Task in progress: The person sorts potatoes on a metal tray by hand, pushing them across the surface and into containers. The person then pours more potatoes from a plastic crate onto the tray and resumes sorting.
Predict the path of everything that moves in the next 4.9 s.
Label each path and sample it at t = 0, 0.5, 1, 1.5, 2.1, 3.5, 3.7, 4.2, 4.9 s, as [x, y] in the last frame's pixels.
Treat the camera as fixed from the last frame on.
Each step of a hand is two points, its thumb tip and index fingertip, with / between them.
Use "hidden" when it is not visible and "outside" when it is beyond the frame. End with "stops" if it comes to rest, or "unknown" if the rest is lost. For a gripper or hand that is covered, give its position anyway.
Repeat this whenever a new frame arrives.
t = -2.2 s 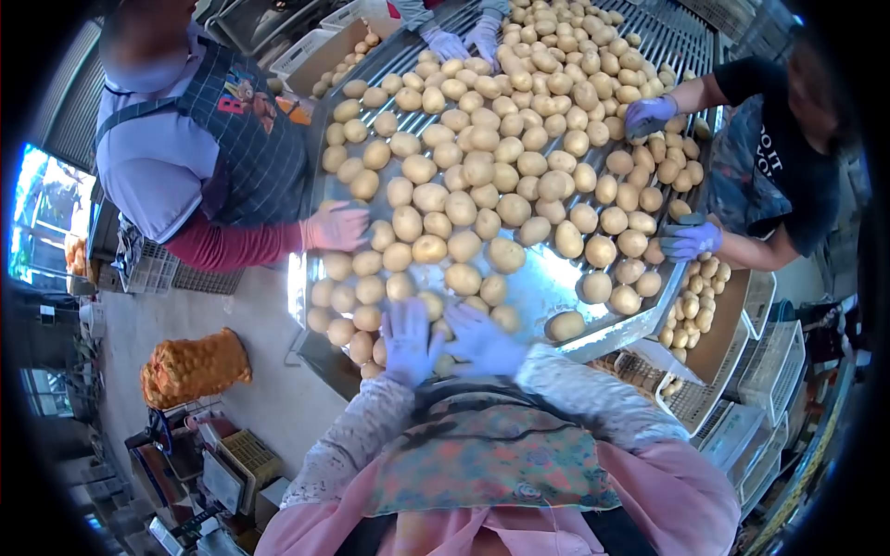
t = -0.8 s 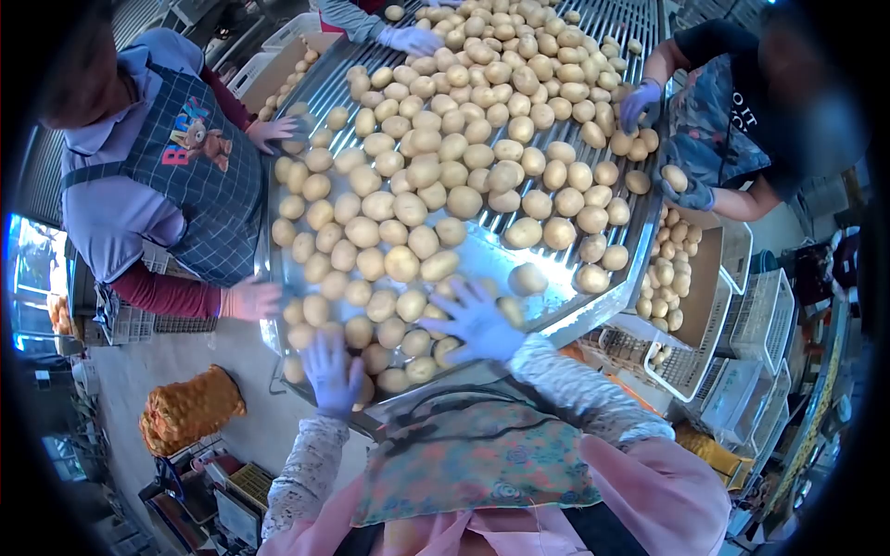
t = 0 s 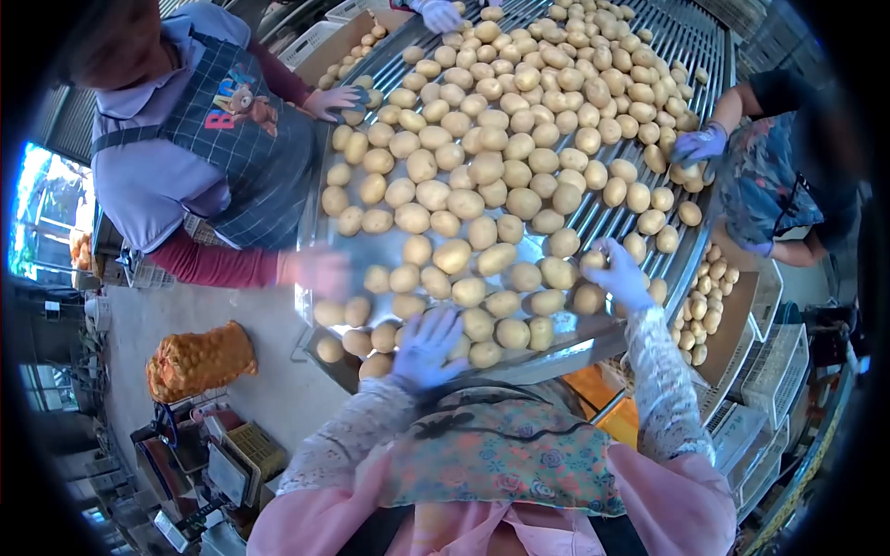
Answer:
pile of yellow potatoes: [501, 174] [514, 181] [506, 173] [513, 159] [493, 168] [496, 190] [499, 180] [504, 171] [515, 170]
yellow potato: hidden hidden hidden hidden hidden hidden hidden [631, 308] [635, 283]
left hand: [463, 358]/[456, 315] [488, 309]/[476, 271] [394, 325]/[370, 299] [485, 256]/[454, 223] [392, 366]/[376, 332] [405, 337]/[387, 304] [468, 316]/[455, 282] [414, 321]/[395, 296] [411, 316]/[389, 280]
right hand: [585, 275]/[594, 249] [623, 364]/[636, 324] [440, 375]/[424, 350] [579, 206]/[580, 174] [451, 365]/[437, 334] [633, 311]/[647, 276] [544, 342]/[530, 299] [441, 366]/[420, 357] [619, 281]/[642, 253]

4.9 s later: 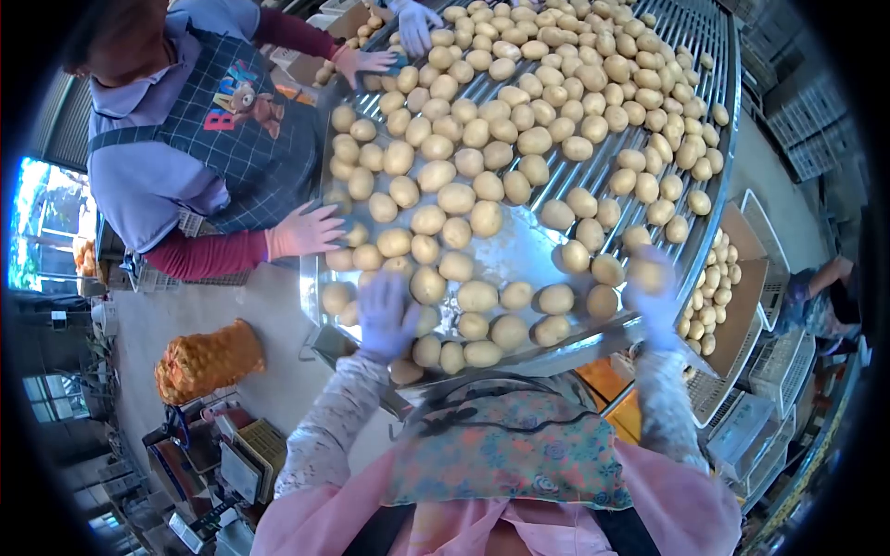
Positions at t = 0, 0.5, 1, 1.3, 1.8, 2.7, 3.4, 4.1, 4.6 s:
pile of yellow potatoes: [521, 160] [500, 177] [473, 186] [445, 200] [505, 145] [492, 173] [507, 178] [482, 187] [480, 169]
left hand: [420, 311]/[397, 275] [446, 364]/[441, 328] [434, 286]/[410, 258] [405, 373]/[392, 337] [431, 284]/[425, 248] [412, 366]/[405, 332] [425, 300]/[416, 264] [390, 330]/[372, 298] [441, 263]/[418, 231]
right hand: [630, 272]/[652, 243] [562, 325]/[562, 285] [458, 370]/[438, 354] [485, 363]/[452, 328] [538, 274]/[527, 269] [510, 350]/[493, 313] [636, 250]/[651, 222] [447, 361]/[429, 324] [593, 222]/[605, 191]

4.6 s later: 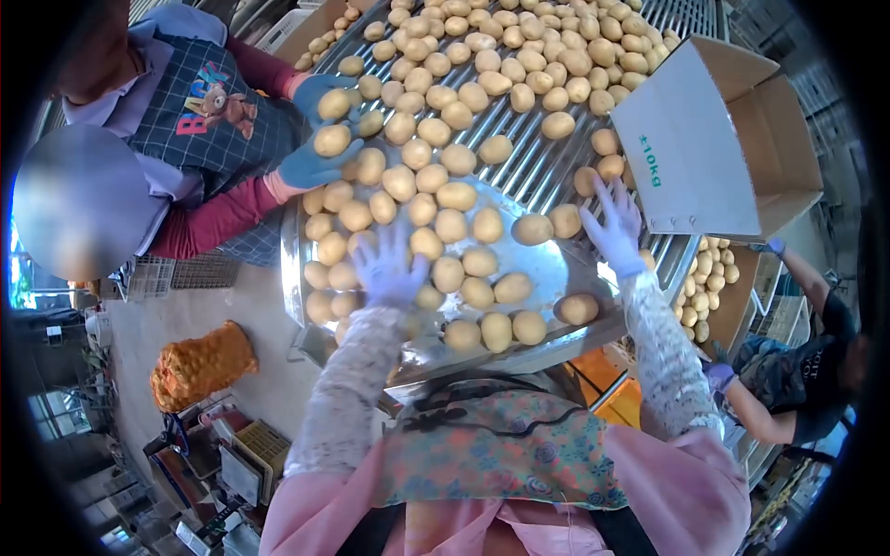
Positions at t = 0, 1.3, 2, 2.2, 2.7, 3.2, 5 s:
open white cardboard box: [716, 146] [736, 137] [757, 186] [784, 234] [751, 268] [725, 266] hidden
pile of yellow potatoes: [459, 160] [498, 98] [533, 125] [554, 125] [501, 131] [438, 206] [400, 175]
left hand: [424, 258]/[399, 226] [473, 306]/[467, 280] [484, 334]/[479, 298] [486, 334]/[483, 298] [492, 343]/[484, 308] [416, 433]/[401, 418] [330, 299]/[341, 281]
right hand: [580, 211]/[591, 179] [707, 182]/[703, 156] [783, 272]/[787, 251] [782, 324]/[783, 313] [754, 349]/[762, 338] [687, 332]/[688, 317] [362, 345]/[340, 330]

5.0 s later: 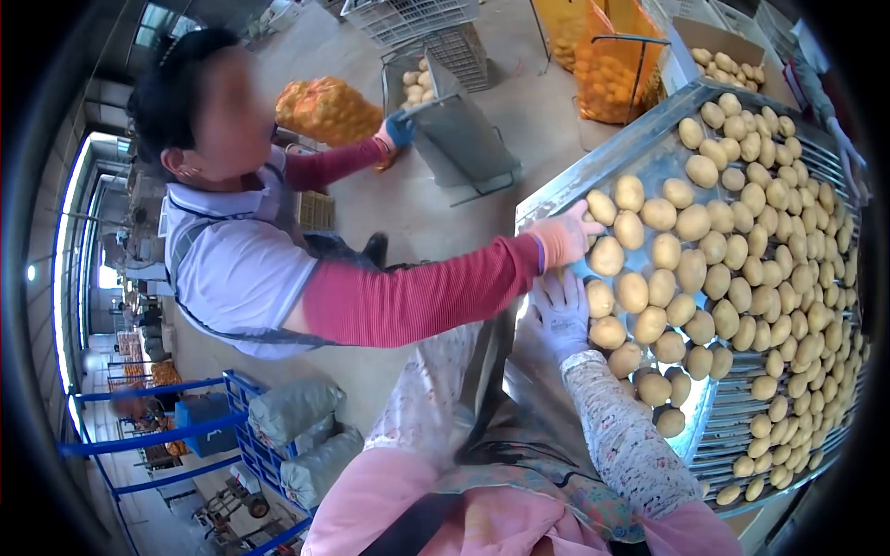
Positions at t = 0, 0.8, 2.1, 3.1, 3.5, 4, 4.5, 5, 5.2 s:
gray-green bagging chute with wire frame: [489, 364] [483, 297] [486, 282] [495, 283] stops
pile of yellow potatoes: [730, 278] [713, 286] [800, 324] [756, 283] [775, 292] [733, 290] [739, 344] [730, 333] [733, 346]
yellow potato: hidden hidden hidden hidden hidden [761, 318] [605, 531] hidden hidden
left hand: [565, 252]/[585, 250] [486, 388]/[483, 379] [549, 275]/[541, 262] [557, 280]/[530, 255] [556, 280]/[530, 254] [565, 279]/[536, 254] [614, 386]/[648, 354] [592, 357]/[623, 320] [608, 416]/[638, 381]
right hand: [534, 308]/[536, 278] [534, 308]/[536, 280] [650, 400]/[665, 385] [814, 306]/[825, 288] [740, 364]/[751, 335] [758, 327]/[760, 306] [590, 529]/[606, 520] [639, 487]/[657, 477] [694, 409]/[703, 392]

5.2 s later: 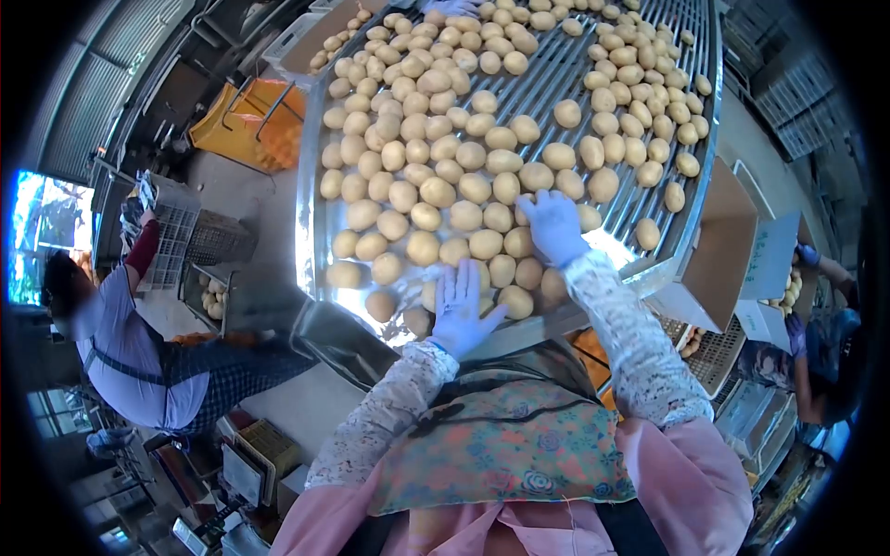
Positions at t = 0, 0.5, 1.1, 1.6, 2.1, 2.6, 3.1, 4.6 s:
pile of yellow potatoes: [480, 160] [488, 156] [491, 142] [495, 130] [479, 132] [474, 127] [499, 136] [481, 135]
left hand: [492, 303]/[471, 262] [409, 259]/[387, 229] [407, 274]/[375, 249] [440, 225]/[407, 199] [457, 276]/[428, 242] [494, 291]/[477, 247] [478, 272]/[459, 235] [439, 258]/[420, 223]
right hand: [535, 217]/[524, 203] [612, 298]/[610, 277] [491, 311]/[485, 270] [571, 171]/[589, 141] [461, 126]/[453, 108] [448, 180]/[444, 159] [671, 253]/[671, 243] [532, 177]/[518, 152]

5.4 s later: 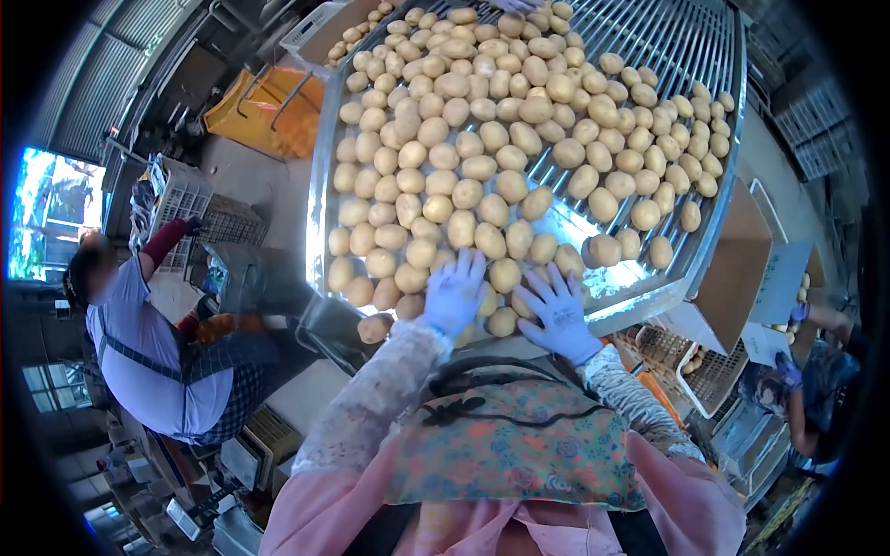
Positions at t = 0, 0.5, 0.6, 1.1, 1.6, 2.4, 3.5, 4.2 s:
pile of yellow potatoes: [501, 160] [513, 173] [513, 173] [503, 173] [499, 176] [485, 167] [479, 145] [501, 138]
yellow potato: hidden [594, 317] [643, 313] [726, 251] hidden hidden hidden hidden
yellow potato: hidden [608, 272] [608, 272] [608, 272] [583, 284] hidden hidden hidden
left hand: [487, 285]/[480, 256] [581, 336]/[586, 295] [571, 351]/[583, 310] [470, 321]/[453, 282] [485, 344]/[487, 316] [461, 319]/[451, 278] [485, 307]/[469, 266] [412, 293]/[394, 255]
right hand: [522, 323]/[519, 292] [600, 302]/[591, 278] [646, 302]/[640, 283] [572, 308]/[565, 289] [577, 292]/[580, 261] [620, 273]/[626, 232] [663, 244]/[657, 227] [478, 325]/[463, 278]

